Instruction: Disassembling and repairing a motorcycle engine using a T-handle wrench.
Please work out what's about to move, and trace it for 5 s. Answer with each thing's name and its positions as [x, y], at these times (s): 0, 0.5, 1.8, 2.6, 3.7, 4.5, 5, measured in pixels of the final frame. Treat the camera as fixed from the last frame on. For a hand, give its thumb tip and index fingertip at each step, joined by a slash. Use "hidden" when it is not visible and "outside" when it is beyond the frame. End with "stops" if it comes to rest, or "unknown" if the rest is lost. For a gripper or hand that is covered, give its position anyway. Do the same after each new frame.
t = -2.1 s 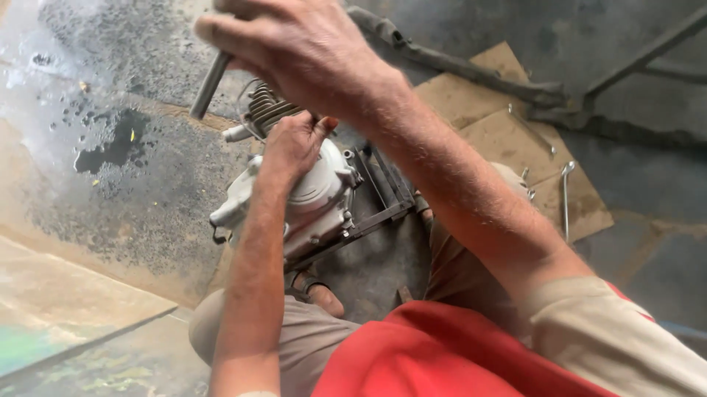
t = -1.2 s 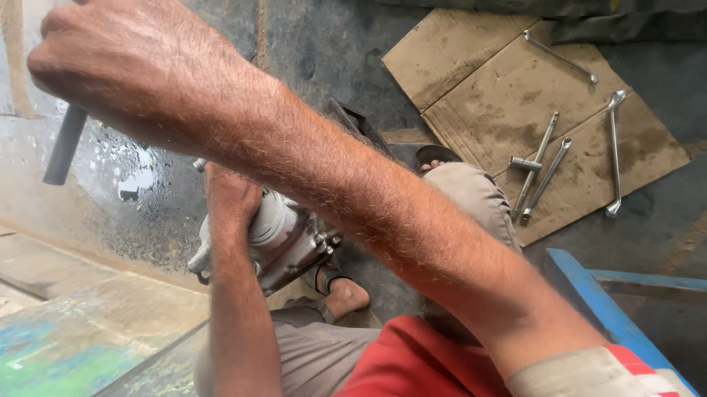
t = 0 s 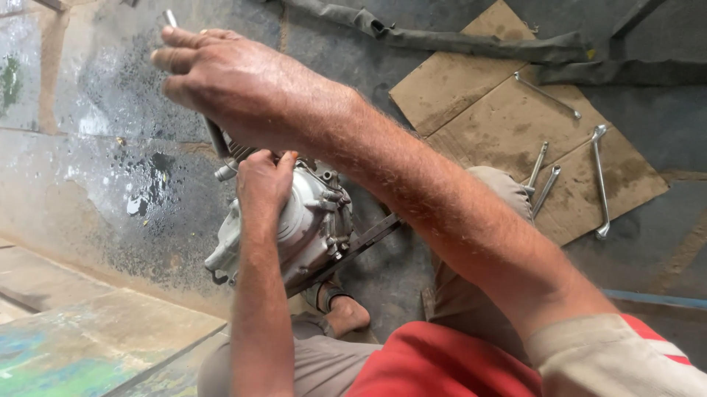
steel T-handle wrench: [212, 127] [188, 155] [272, 140] [209, 164] [243, 157] [277, 188] [277, 188]
left hand: [294, 152]/[286, 155] [295, 148]/[283, 152] [322, 178]/[316, 177] [309, 172]/[306, 169] [311, 161]/[308, 170] [316, 211]/[311, 202] [318, 214]/[314, 203]
right hand: [204, 92]/[176, 84] [149, 173]/[194, 142] [194, 161]/[222, 129] [198, 150]/[194, 139] [171, 148]/[215, 147] [199, 177]/[243, 158] [171, 227]/[203, 196]

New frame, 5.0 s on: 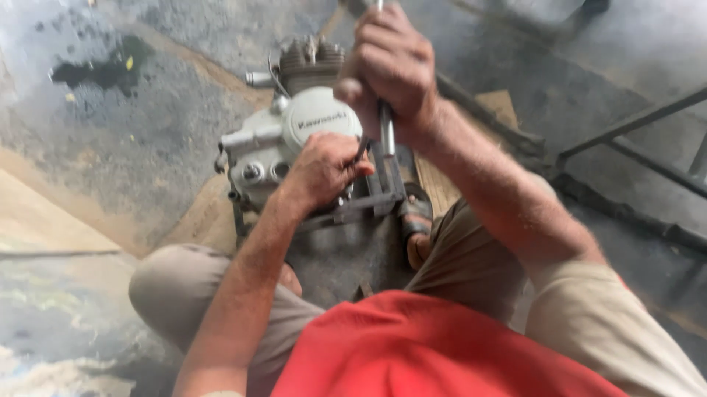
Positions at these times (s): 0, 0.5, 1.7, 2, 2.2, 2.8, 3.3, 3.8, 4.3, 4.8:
steel T-handle wrench: [383, 124] [392, 139] [371, 125] [370, 126] [370, 122] [375, 126] [388, 124] [402, 124] [390, 131] [387, 128]
left hand: [375, 171]/[358, 163] [374, 178]/[358, 172] [373, 167]/[366, 150] [373, 166]/[363, 153] [374, 163]/[363, 152] [379, 166]/[371, 149] [387, 168]/[378, 150] [390, 174]/[381, 155] [388, 173]/[378, 159] [386, 171]/[376, 159]
right hand: [325, 85]/[354, 82] [349, 142]/[341, 112] [330, 70]/[372, 90] [331, 63]/[367, 89] [326, 58]/[354, 85] [346, 62]/[379, 90] [350, 60]/[389, 89] [351, 80]/[386, 97] [333, 90]/[376, 105] [335, 88]/[377, 100]

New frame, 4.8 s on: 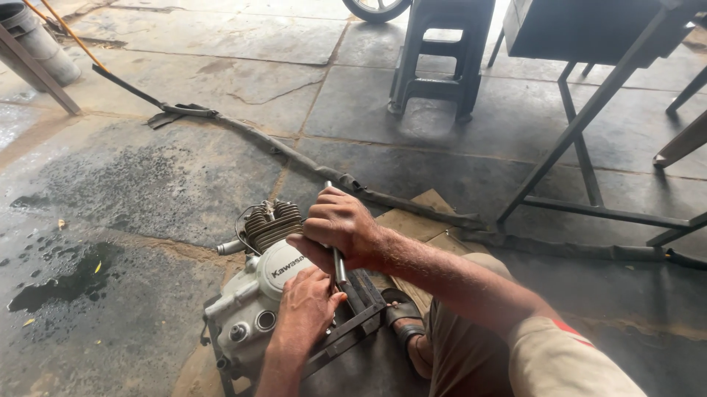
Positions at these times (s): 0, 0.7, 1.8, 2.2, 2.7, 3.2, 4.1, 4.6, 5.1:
steel T-handle wrench: [337, 259] [335, 255] [331, 241] [307, 266] [319, 273] [297, 262] [258, 292] [250, 309] [237, 304]
left hand: [347, 295]/[336, 286] [341, 292]/[333, 280] [334, 286]/[326, 280] [314, 311]/[307, 302] [327, 306]/[316, 286] [313, 308]/[307, 286] [275, 336]/[267, 324] [272, 341]/[266, 332] [266, 339]/[261, 336]
right hand: [290, 242]/[323, 243] [285, 241]/[319, 238] [285, 237]/[311, 231] [273, 247]/[299, 230] [200, 295]/[237, 274] [267, 224]/[302, 240] [195, 291]/[243, 266] [182, 317]/[242, 290] [149, 308]/[208, 297]

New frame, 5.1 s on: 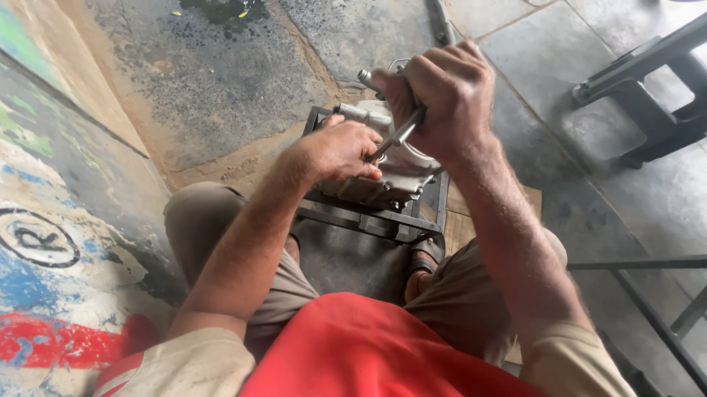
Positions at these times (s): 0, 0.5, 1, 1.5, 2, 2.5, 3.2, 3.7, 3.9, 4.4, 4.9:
steel T-handle wrench: [405, 128] [390, 104] [391, 100] [383, 112] [380, 96] [371, 65] [379, 82] [393, 73] [391, 74] [397, 81] [404, 69]
left hand: [382, 178]/[374, 173] [367, 156]/[358, 154] [360, 165]/[353, 157] [357, 163]/[352, 155] [378, 148]/[359, 138] [392, 112]/[373, 123] [386, 112]/[379, 113] [385, 111]/[383, 113] [384, 112]/[385, 113] [379, 117]/[388, 113] [386, 114]/[394, 113]
right hand: [383, 62]/[421, 95] [376, 33]/[419, 64] [382, 100]/[372, 74] [354, 83]/[395, 87] [347, 66]/[381, 62] [347, 14]/[383, 42] [363, 54]/[373, 35] [384, 41]/[408, 54] [386, 39]/[414, 56] [394, 43]/[412, 53] [402, 64]/[361, 10]

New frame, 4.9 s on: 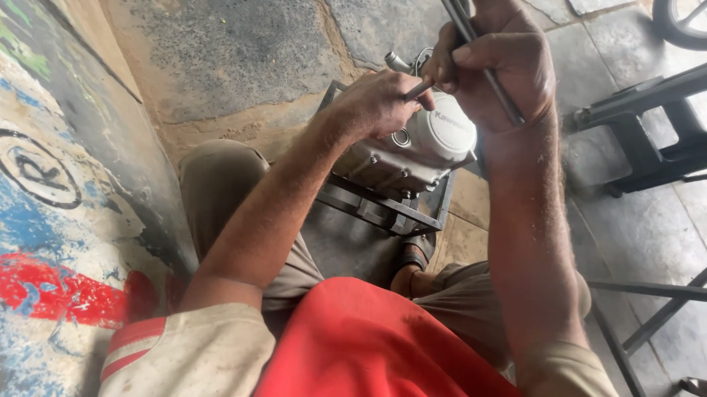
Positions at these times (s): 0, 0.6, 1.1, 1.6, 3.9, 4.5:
steel T-handle wrench: [458, 64] [455, 65] [475, 58] hidden [590, 223] [595, 218]
left hand: [422, 107]/[429, 108] [421, 111]/[426, 103] [415, 106]/[438, 49] [362, 138]/[361, 129] [371, 120]/[343, 92] [351, 98]/[342, 92]
right hand: [473, 57]/outside [470, 50]/outside [600, 57]/[577, 46] unknown

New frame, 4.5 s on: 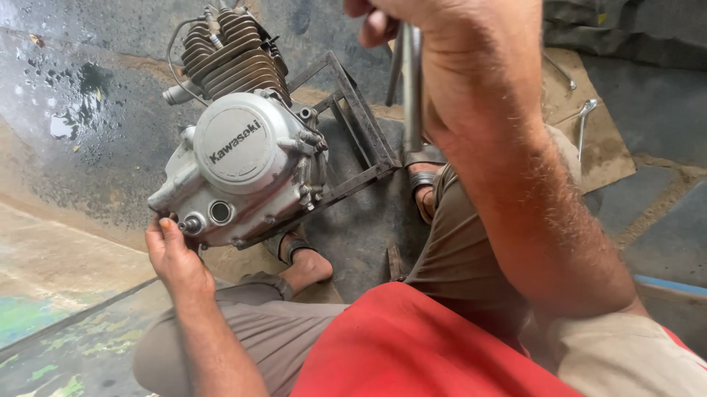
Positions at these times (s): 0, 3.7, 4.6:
steel T-handle wrench: [404, 61] [358, 33] [352, 33]
left hand: [164, 220]/[166, 210] [177, 201]/[188, 200] [177, 199]/[188, 212]

